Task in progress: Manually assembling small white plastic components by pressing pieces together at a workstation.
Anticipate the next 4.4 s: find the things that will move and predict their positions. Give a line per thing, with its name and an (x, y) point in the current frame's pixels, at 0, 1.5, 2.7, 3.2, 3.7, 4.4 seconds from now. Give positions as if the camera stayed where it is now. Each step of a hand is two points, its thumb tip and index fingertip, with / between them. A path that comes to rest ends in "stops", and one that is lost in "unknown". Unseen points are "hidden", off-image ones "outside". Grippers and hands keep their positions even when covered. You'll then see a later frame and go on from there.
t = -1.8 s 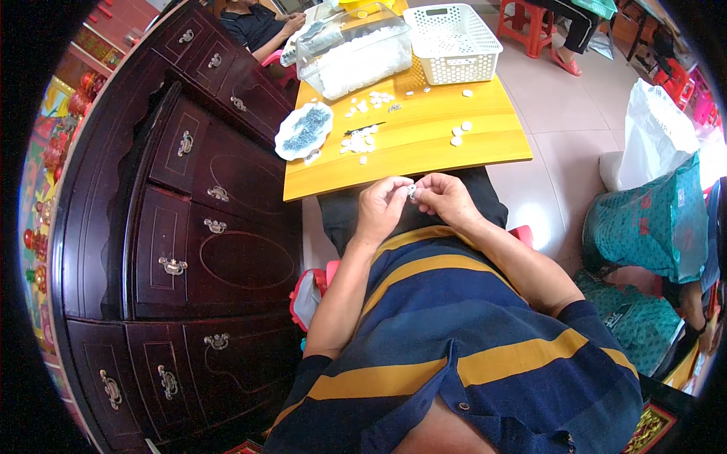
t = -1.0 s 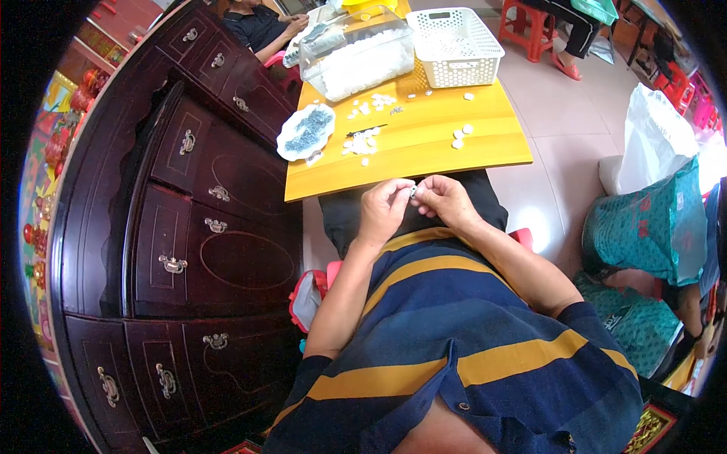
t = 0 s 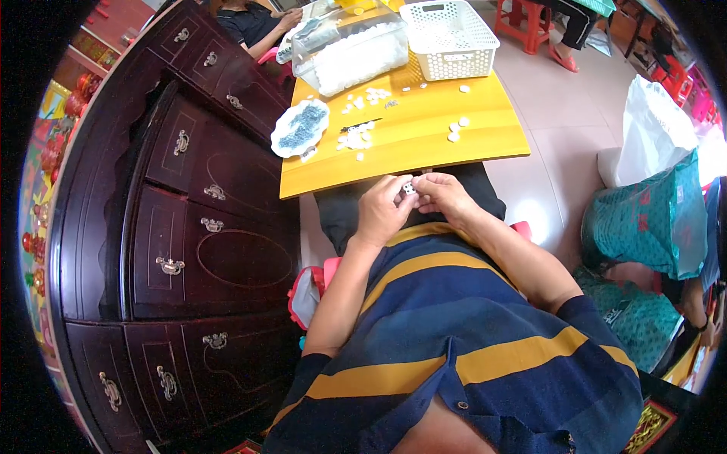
white plastic assembly: (409, 187) (407, 189) (407, 192) (420, 184) (437, 167) (476, 129)
left hand: (414, 196)/(411, 180) (412, 192)/(409, 184) (411, 193)/(410, 183) (421, 185)/(420, 175) (440, 177)/(439, 163) (386, 170)/(383, 159)
right hand: (415, 180)/(413, 189) (414, 182)/(411, 191) (415, 185)/(412, 192) (432, 181)/(426, 189) (449, 173)/(441, 180) (488, 128)/(487, 136)

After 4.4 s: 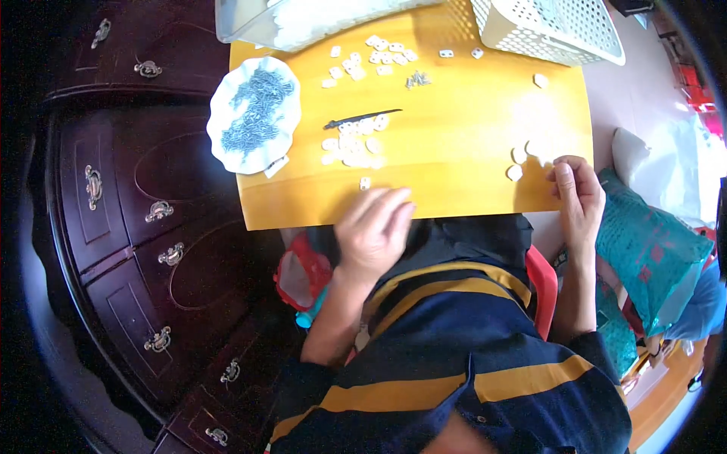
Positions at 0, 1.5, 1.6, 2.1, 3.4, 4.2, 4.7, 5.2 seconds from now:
white plastic assembly: (545, 160) (558, 132) stops
left hand: (407, 205)/(404, 192) (438, 136)/(435, 102) (429, 117)/(425, 83) (431, 115)/(427, 80) (456, 155)/(453, 151) (453, 215)/(456, 198) (460, 210)/(462, 193) (458, 209)/(461, 196)
right hand: (561, 166)/(554, 170) (471, 214)/(463, 204) (468, 214)/(459, 207) unknown

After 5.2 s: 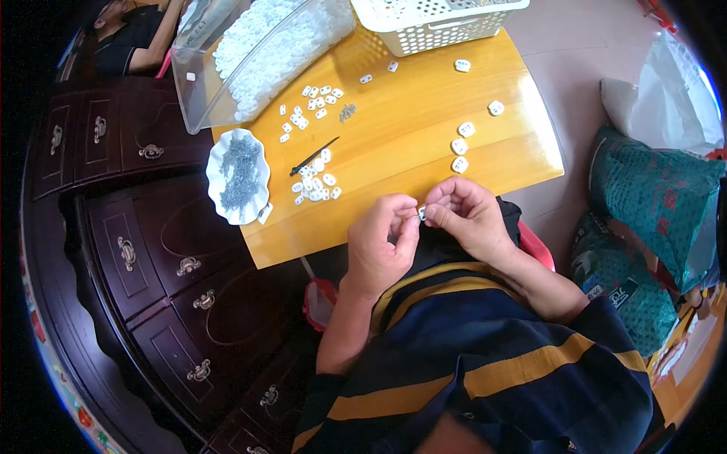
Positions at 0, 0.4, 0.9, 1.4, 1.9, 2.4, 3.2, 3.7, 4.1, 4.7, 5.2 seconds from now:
white plastic cover with holes: hidden hidden hidden hidden (333, 205) (359, 199) (405, 212) (413, 212) (408, 213) (412, 214) (416, 215)
left hand: (413, 215)/(408, 203) (416, 217)/(413, 199) (316, 211)/(307, 199) (320, 204)/(316, 194) (336, 207)/(333, 195) (354, 200)/(361, 185) (400, 216)/(404, 199) (413, 221)/(413, 202) (406, 221)/(406, 200) unknown

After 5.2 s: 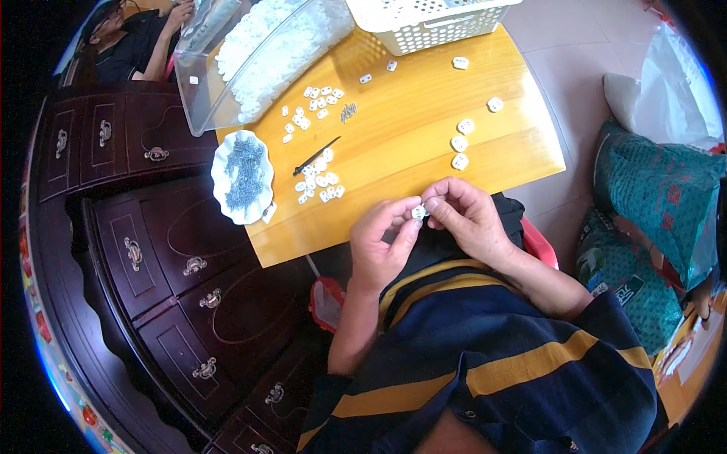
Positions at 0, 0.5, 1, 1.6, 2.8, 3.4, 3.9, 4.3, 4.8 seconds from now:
small white plastic insert: (424, 210) (422, 214) (424, 202) (424, 204) (418, 197) (544, 131) (528, 90) (530, 90) hidden
white plastic cover with holes: (418, 212) (419, 214) (422, 203) (422, 205) (416, 198) (544, 131) (528, 90) (530, 90) hidden
left hand: (413, 221)/(413, 201) (415, 218)/(421, 197) (429, 208)/(424, 182) (432, 209)/(426, 185) (422, 199)/(422, 182) (480, 172)/(456, 111) (506, 107)/(493, 60) (480, 118)/(469, 79) (554, 125)/(555, 85)
right hand: (430, 201)/(425, 202) (427, 208)/(421, 207) (432, 196)/(423, 198) (429, 189)/(421, 204) (425, 187)/(420, 196) (551, 122)/(543, 118) (544, 77)/(524, 78) (545, 80)/(523, 76) (551, 91)/(529, 85)

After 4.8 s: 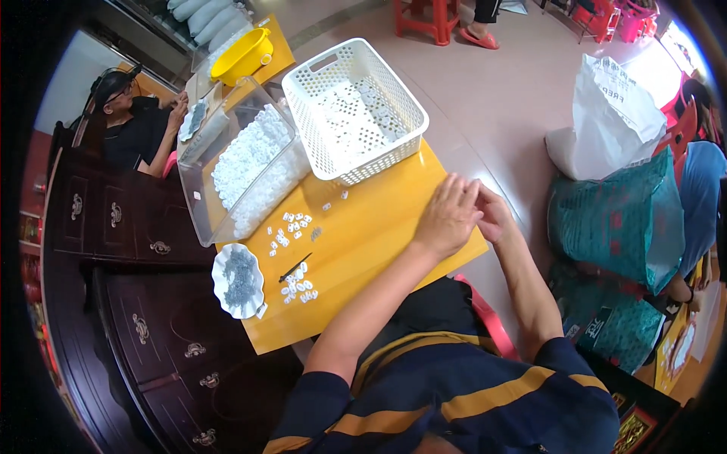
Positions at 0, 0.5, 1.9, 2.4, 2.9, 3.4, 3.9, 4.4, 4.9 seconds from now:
left hand: (479, 213)/(473, 180) (499, 187)/(497, 171) (403, 322)/(404, 311) (410, 320)/(410, 311) (400, 326)/(400, 317) (308, 292)/(277, 281) (331, 277)/(302, 257) (341, 238)/(309, 214) (363, 258)/(333, 235)
right hand: (480, 181)/(461, 181) (481, 185)/(467, 183) (387, 368)/(351, 342) unknown

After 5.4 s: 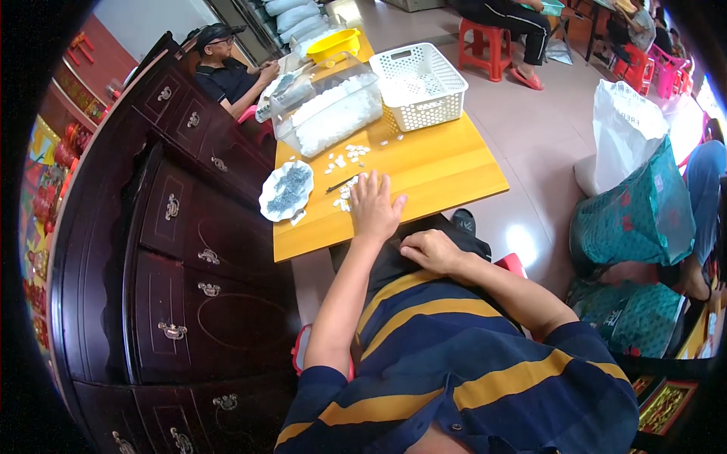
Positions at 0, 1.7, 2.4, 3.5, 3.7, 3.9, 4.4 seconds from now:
left hand: (402, 197)/(384, 175) (395, 207)/(387, 194) stops
right hand: (405, 252)/(405, 249) (393, 187)/(395, 185) (405, 194)/(403, 189) (391, 192)/(390, 192) (388, 192)/(388, 191) (385, 185)/(386, 185) (395, 166)/(398, 169)

